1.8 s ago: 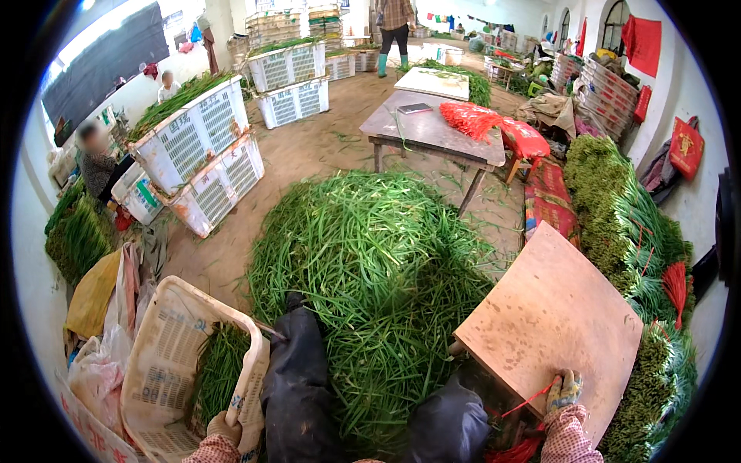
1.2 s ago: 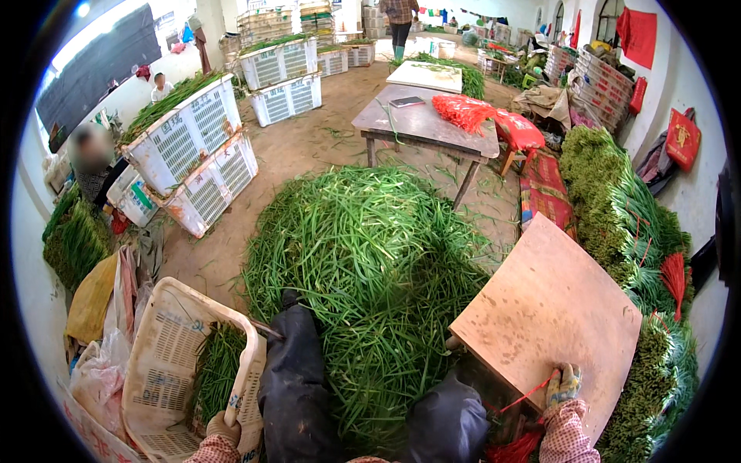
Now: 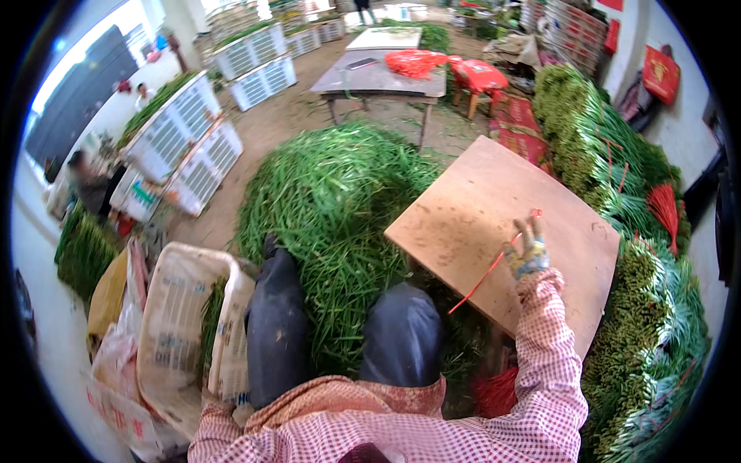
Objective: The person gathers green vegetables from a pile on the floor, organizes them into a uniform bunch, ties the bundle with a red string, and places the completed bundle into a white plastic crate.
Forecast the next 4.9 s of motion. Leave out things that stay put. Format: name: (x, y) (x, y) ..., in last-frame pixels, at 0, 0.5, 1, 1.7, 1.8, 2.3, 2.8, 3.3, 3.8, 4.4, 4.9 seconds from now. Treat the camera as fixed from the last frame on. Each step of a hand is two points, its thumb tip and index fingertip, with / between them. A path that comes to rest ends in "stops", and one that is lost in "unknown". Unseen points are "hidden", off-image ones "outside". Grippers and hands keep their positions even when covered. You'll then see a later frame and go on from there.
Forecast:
white plastic crate: (193, 336) (187, 344) (194, 345) (197, 343) (202, 344) (203, 342) (199, 328) (202, 328) (203, 330) (204, 330) (212, 342)
bunch of green chives: hidden hidden hidden hidden hidden hidden (236, 323) (242, 321) (244, 319) (252, 320) (220, 318)
left hand: (237, 404)/(205, 384) (238, 397)/(206, 383) (239, 389)/(208, 379) (227, 402)/(226, 398) (231, 405)/(229, 400) (238, 416)/(230, 406) (240, 323)/(218, 305) (252, 323)/(238, 316) (253, 325)/(242, 317) (233, 338)/(243, 331) (230, 327)/(236, 320)
right hand: (502, 250)/(512, 221) (466, 280)/(485, 246) (457, 249)/(468, 224) (324, 279)/(327, 267) (309, 282)/(310, 273) (227, 286)/(228, 279) (231, 287)/(229, 281) (233, 288)/(228, 282) (234, 287)/(229, 282) (236, 288)/(231, 281) (199, 320)/(207, 292)

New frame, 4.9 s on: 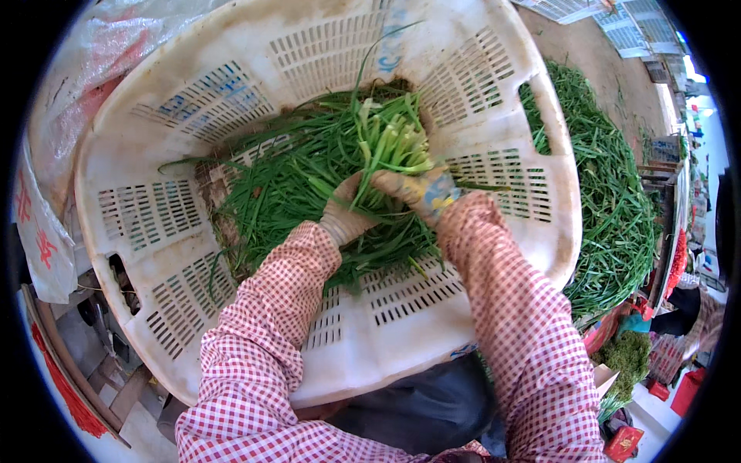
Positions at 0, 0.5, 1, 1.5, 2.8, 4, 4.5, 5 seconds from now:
bunch of green chives: (376, 162) (385, 168) (386, 190) (401, 241) (553, 429) outside hidden (597, 456)
left hand: (363, 176)/(377, 167) (396, 204)/(367, 136) (384, 200)/(385, 162) (381, 192)/(380, 191) (567, 391)/(576, 369) outside/(595, 444) (574, 445)/(583, 421) outside/(532, 462)
right hand: (376, 176)/(419, 113) (382, 174)/(394, 125) (387, 158)/(396, 140) (475, 262)/(477, 238) outside unknown

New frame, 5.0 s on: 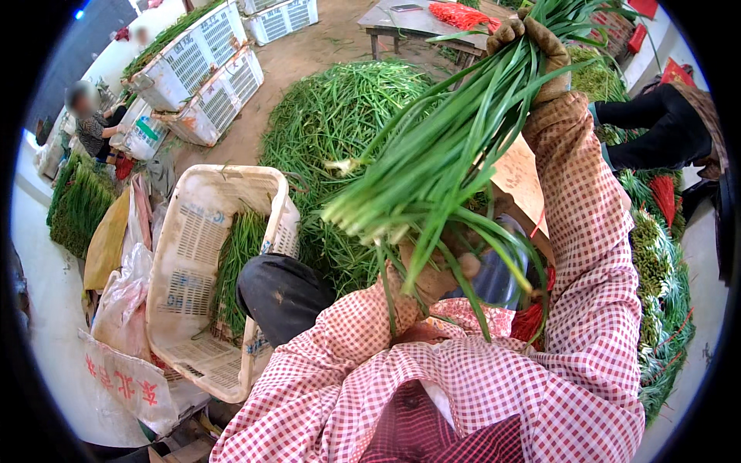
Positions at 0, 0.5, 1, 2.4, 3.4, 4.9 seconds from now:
bunch of green chives: (452, 139) (456, 122) (464, 113) (462, 65) (421, 85) (295, 155)
left hand: (447, 240)/(476, 230) (419, 249)/(450, 245) (425, 225)/(440, 235) (383, 202)/(367, 165) (415, 180)/(411, 155) (276, 111)/(296, 99)
right hand: (535, 23)/(527, 30) (544, 16)/(540, 24) outside/(527, 6) outside outside (458, 182)/(459, 141)

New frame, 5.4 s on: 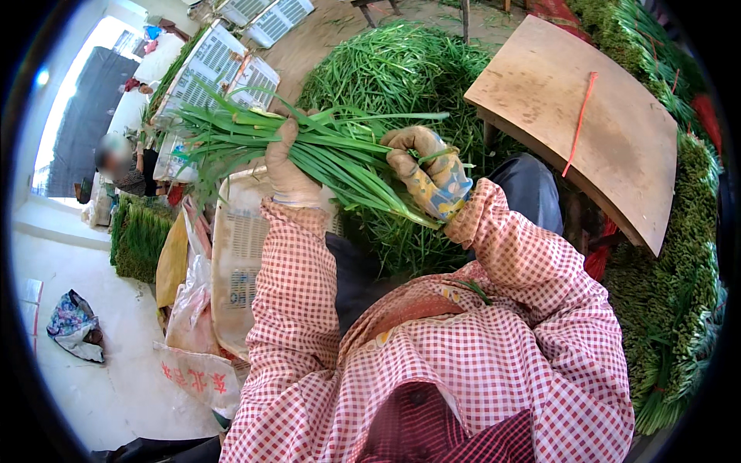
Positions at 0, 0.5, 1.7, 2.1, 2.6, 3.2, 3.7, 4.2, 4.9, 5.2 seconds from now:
bunch of green chives: (313, 148) (272, 177) (287, 182) (282, 171) (259, 171) (283, 168) (295, 161) (304, 146) (278, 145) (249, 149)
left hand: (284, 124)/(302, 112) (223, 162)/(225, 143) (219, 163)/(225, 148) (227, 151)/(229, 139) (195, 167)/(210, 146) (230, 158)/(244, 146) (251, 139)/(265, 127) (263, 120)/(276, 108) (242, 114)/(253, 106) (199, 132)/(212, 119)
right hand: (390, 162)/(392, 146) (501, 136)/(499, 145) (391, 188)/(381, 168) (407, 170)/(398, 161) (435, 179)/(435, 164) (440, 160)/(440, 155) (399, 170)/(357, 142) (399, 174)/(371, 140) (383, 159)/(383, 162) (444, 228)/(445, 204)

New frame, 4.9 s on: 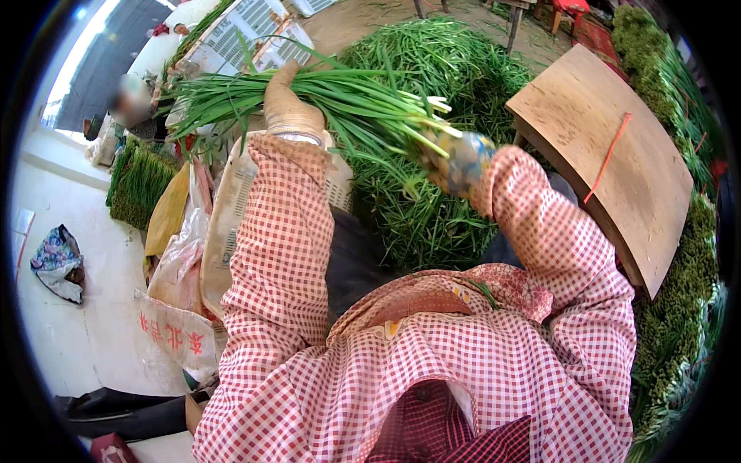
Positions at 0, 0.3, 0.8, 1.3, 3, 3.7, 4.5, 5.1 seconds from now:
bunch of green chives: (318, 102) (285, 101) (307, 97) (272, 128) (270, 175) (277, 195) (287, 179) (280, 163)
left hand: (288, 62)/(301, 57) (236, 71)/(252, 61) (242, 82)/(260, 72) (201, 129)/(218, 114) (205, 169)/(208, 146) (209, 187)/(210, 164) (220, 162)/(225, 136) (271, 140)/(273, 133)
right hand: (422, 143)/(420, 146) (462, 226)/(466, 203) (408, 164)/(407, 166) (458, 195)/(467, 179) (421, 190)/(416, 179) (377, 172)/(367, 134) (398, 192)/(380, 144) (360, 236)/(363, 186)

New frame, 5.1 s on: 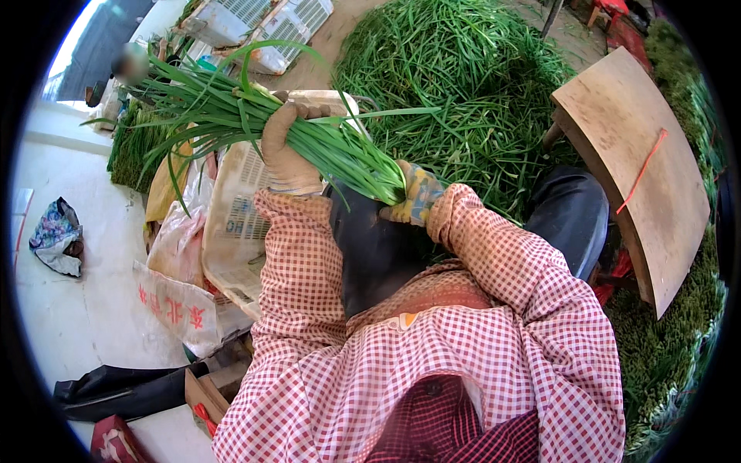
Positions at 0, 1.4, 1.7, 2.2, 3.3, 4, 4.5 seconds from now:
bunch of green chives: (295, 133) (453, 31) (453, 140) (429, 112) (407, 84) (460, 113) (453, 125)
left hand: (287, 108)/(290, 100) (510, 154)/(518, 162) (496, 167)/(509, 180) (466, 179)/(464, 173) (443, 147)/(431, 137) (441, 183)/(418, 166) (447, 231)/(431, 206)
right hand: (380, 218)/(385, 162) (521, 63)/(526, 46) (481, 200)/(486, 176) (473, 198)/(475, 172) (505, 171)/(504, 162) (417, 161)/(437, 159) (445, 180)/(444, 173)

